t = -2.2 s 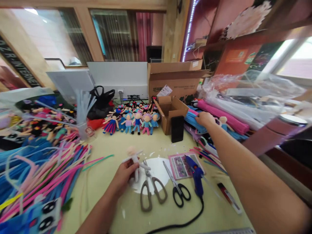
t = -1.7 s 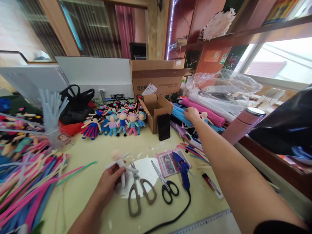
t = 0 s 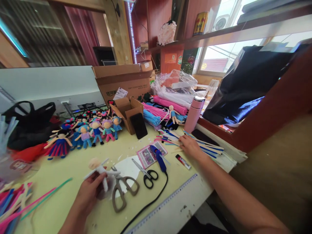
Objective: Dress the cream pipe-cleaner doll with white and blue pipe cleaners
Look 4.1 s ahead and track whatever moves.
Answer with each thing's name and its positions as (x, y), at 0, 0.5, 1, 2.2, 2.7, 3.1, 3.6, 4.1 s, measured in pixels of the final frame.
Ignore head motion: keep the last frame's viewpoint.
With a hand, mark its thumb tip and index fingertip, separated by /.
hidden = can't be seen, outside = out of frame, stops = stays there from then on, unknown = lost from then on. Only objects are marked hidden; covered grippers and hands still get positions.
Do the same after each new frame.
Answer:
cream and white pipe-cleaner doll: (100, 172) (100, 171) (100, 171) (106, 172) (107, 172) (110, 192) (118, 221) (135, 211)
left hand: (108, 174)/(106, 169) (108, 173)/(106, 169) (108, 174)/(106, 170) (109, 177)/(112, 173) (107, 182)/(110, 173) (106, 209)/(112, 193) outside/(104, 233) unknown

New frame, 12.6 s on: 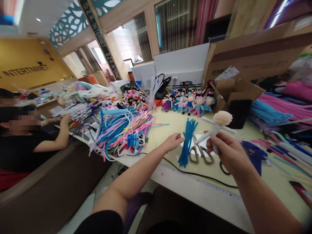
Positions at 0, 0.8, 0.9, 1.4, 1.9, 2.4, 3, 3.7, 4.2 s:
cream and white pipe-cleaner doll: (215, 130) (206, 128) (205, 128) (203, 129) (203, 129) (201, 130) (198, 131) (194, 133) (194, 132)
blue big-eyed pipe-cleaner toy: (136, 140) (136, 140) (136, 140) (136, 140) (125, 139) (121, 139) (114, 122) hidden hidden
right hand: (210, 137)/(208, 138) (201, 132)/(200, 134) (201, 133)/(200, 134) (198, 134)/(198, 135) (198, 134)/(198, 136) (197, 136)/(196, 137) (195, 136)/(195, 138) (192, 136)/(192, 140) (191, 137)/(192, 140)

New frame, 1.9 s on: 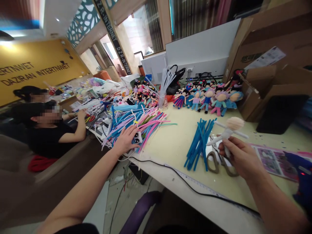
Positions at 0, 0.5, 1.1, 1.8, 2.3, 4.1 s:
cream and white pipe-cleaner doll: (228, 133) (224, 134) (220, 135) (215, 137) (215, 135) hidden
blue big-eyed pipe-cleaner toy: (134, 138) (130, 138) (123, 120) hidden hidden (120, 124)
left hand: (139, 145)/(139, 129) (130, 143)/(128, 131) (134, 120)/(129, 116) (144, 131)/(150, 129) (161, 124)/(163, 123) unknown
right hand: (221, 139)/(219, 140) (218, 141)/(217, 141) (216, 141)/(215, 143) (212, 141)/(211, 145) (211, 142)/(211, 145) (183, 163)/(174, 163)

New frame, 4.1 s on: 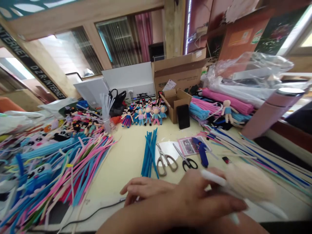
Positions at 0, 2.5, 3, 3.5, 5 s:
right hand: (126, 192)/(121, 196) outside/(114, 233) outside outside unknown

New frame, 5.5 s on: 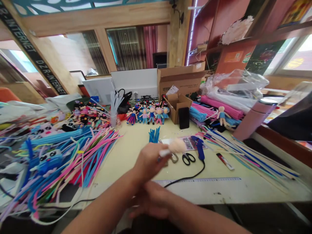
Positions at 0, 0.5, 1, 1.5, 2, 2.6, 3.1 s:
cream and white pipe-cleaner doll: (168, 149) (144, 137) (140, 140) (141, 140) (141, 140) (140, 137) (127, 152)
single white pipe cleaner: hidden hidden hidden hidden hidden (164, 122) (138, 128)
left hand: (171, 155)/(170, 152) (146, 130)/(147, 136) (147, 139)/(145, 141) (145, 143)/(144, 143) (145, 142)/(145, 141) (144, 138)/(146, 134) (135, 152)/(136, 151)
right hand: (134, 175)/(129, 178) (161, 146)/(159, 141) (147, 146)/(143, 144) (147, 141)/(148, 141) (148, 140)/(149, 142) (164, 118)/(164, 118) (149, 133)/(151, 133)

